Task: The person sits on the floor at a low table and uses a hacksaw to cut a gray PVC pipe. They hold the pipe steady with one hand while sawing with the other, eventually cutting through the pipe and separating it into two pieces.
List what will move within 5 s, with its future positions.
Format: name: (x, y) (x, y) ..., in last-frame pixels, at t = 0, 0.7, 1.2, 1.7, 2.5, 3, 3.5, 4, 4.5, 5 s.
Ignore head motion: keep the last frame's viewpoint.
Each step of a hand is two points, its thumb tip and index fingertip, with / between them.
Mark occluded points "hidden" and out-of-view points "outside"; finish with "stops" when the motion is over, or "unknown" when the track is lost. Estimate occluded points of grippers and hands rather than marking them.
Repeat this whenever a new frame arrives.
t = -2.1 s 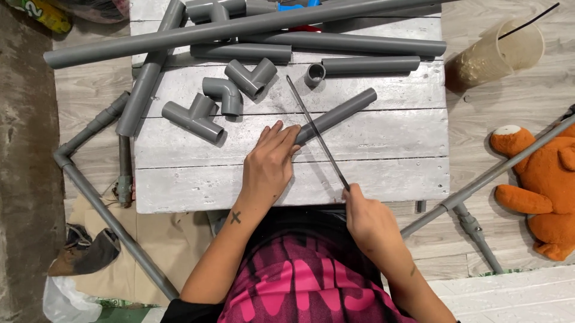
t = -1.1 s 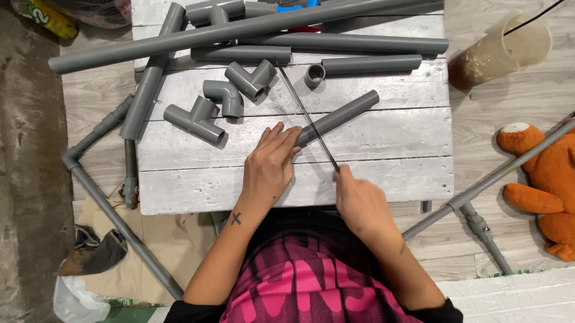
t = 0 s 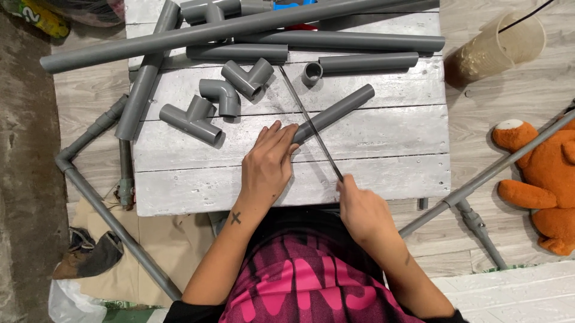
hacksaw blade with black grip: (312, 126) (308, 121) (301, 107) (319, 137) (300, 103) (299, 100) (301, 105) (311, 122) (320, 136) (311, 119)
right hand: (341, 188)/(345, 190) (340, 182)/(342, 185) (330, 167)/(335, 173) (348, 199)/(352, 200) (332, 165)/(333, 170) (331, 165)/(332, 169) (334, 167)/(335, 173) (346, 183)/(347, 186) (354, 199)/(355, 200) (341, 183)/(344, 186)

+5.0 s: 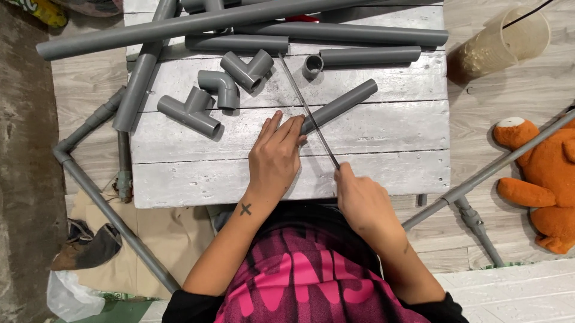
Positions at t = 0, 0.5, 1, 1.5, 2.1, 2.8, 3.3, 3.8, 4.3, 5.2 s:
hacksaw blade with black grip: (310, 113) (303, 101) (323, 134) (319, 131) (313, 122) (322, 133) (308, 110) (305, 106) (320, 130) (305, 106)
right hand: (339, 178)/(342, 181) (335, 165)/(338, 169) (354, 198)/(359, 200) (348, 195)/(354, 195) (343, 186)/(348, 189) (349, 195)/(355, 201) (336, 174)/(342, 180) (333, 168)/(340, 172) (351, 190)/(356, 199) (335, 170)/(340, 173)

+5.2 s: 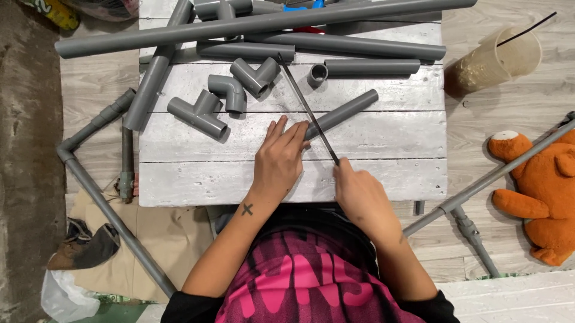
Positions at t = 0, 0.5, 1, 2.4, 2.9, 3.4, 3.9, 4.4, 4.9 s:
hacksaw blade with black grip: (309, 110) (324, 134) (320, 132) (325, 140) (321, 135) (317, 125) (318, 129) (323, 134) (330, 147)
right hand: (337, 172)/(341, 176) (353, 190)/(355, 198) (347, 191)/(352, 196) (354, 196)/(357, 203) (347, 196)/(354, 201) (342, 184)/(346, 189) (346, 188)/(349, 189) (350, 193)/(356, 197) (360, 201)/(366, 211)

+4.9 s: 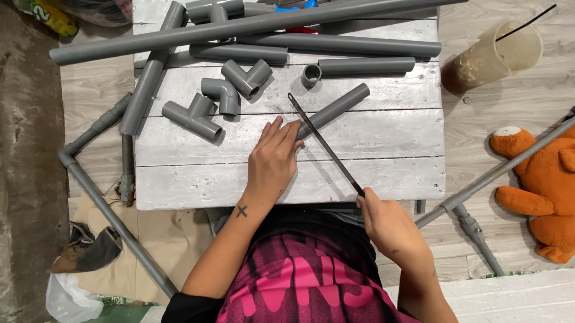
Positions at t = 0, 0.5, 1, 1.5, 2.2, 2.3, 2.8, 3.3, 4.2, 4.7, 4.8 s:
hacksaw blade with black grip: (327, 146) (307, 123) (313, 128) (324, 143) (333, 150) (332, 148) (356, 117) (403, 88) (439, 58) (430, 58) (428, 58)
short gray PVC pipe: (323, 117) (323, 117) (323, 118) (323, 119) (326, 122) (325, 120) (327, 116) (319, 107) (348, 144) (341, 145) (341, 145)
left hand: (304, 139)/(300, 120) (303, 139)/(299, 121) (304, 140)/(301, 122) (302, 140)/(301, 122) (300, 146)/(300, 125) (300, 145)/(300, 124) (303, 140)/(300, 121) (297, 139)/(291, 119) (319, 154)/(322, 137) (320, 150)/(323, 144) (320, 149)/(321, 147)
right hand: (358, 200)/(364, 210) (337, 181)/(341, 185) (343, 183)/(348, 188) (356, 200)/(360, 205) (373, 203)/(373, 210) (370, 202)/(378, 212) (386, 183)/(376, 192) (400, 166)/(382, 173) (375, 145)/(382, 140) (367, 148)/(375, 144) (367, 147)/(374, 145)

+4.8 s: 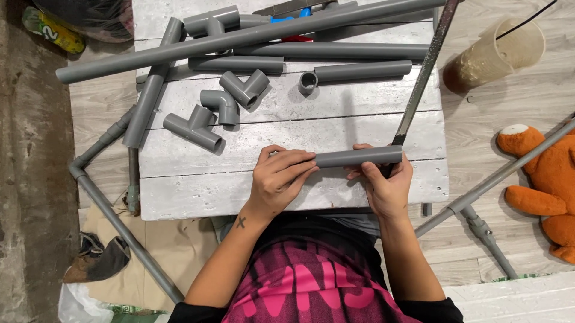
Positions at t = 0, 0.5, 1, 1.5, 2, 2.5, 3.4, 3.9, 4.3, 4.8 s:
hacksaw blade with black grip: (426, 72) (427, 72) (428, 72) (426, 72) (425, 73) (434, 70) (437, 83) (400, 77) (309, 141) (308, 148)
short gray PVC pipe: (340, 160) (338, 160) (340, 158) (338, 159) (336, 159) (345, 155) (343, 150) (321, 127) (307, 122) (307, 124)
left hand: (318, 164)/(319, 163) (284, 149)/(295, 154) (316, 162)/(313, 156) (317, 170)/(315, 155) (267, 145)/(287, 132) (311, 161)/(318, 148) (316, 168)/(325, 163) (299, 151)/(298, 150) (293, 150)/(284, 137) (292, 150)/(287, 136)
right hand: (366, 161)/(374, 158) (365, 161)/(374, 156) (365, 159)/(375, 155) (364, 161)/(374, 157) (364, 158)/(373, 153) (370, 154)/(379, 152) (385, 148)/(385, 160) (380, 156)/(362, 173) (345, 192)/(351, 204) (346, 197)/(351, 209)

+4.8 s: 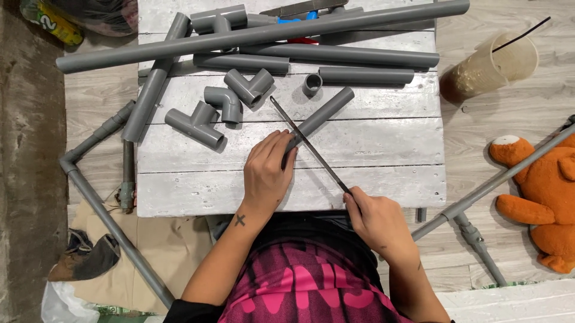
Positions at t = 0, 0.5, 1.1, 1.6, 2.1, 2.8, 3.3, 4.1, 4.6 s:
hacksaw blade with black grip: (311, 146) (308, 143) (315, 151) (314, 148) (298, 128) (304, 130) (310, 140) (310, 140) (311, 132)
short gray PVC pipe: (313, 122) (314, 123) (313, 120) (316, 122) (319, 127) (322, 126) (319, 125) (312, 109) (313, 103)
left hand: (296, 147)/(292, 133) (296, 147)/(293, 131) (291, 150)/(289, 129) (298, 147)/(293, 129) (301, 150)/(296, 131) (301, 147)/(292, 131) (298, 146)/(290, 132) (288, 139)/(284, 122) (291, 129)/(283, 114)
right hand: (348, 196)/(352, 207) (343, 193)/(351, 205) (350, 204)/(360, 209) (347, 202)/(356, 213) (331, 181)/(340, 192) (336, 193)/(331, 172) (341, 201)/(339, 201) (345, 197)/(346, 193) (344, 184)/(350, 191)

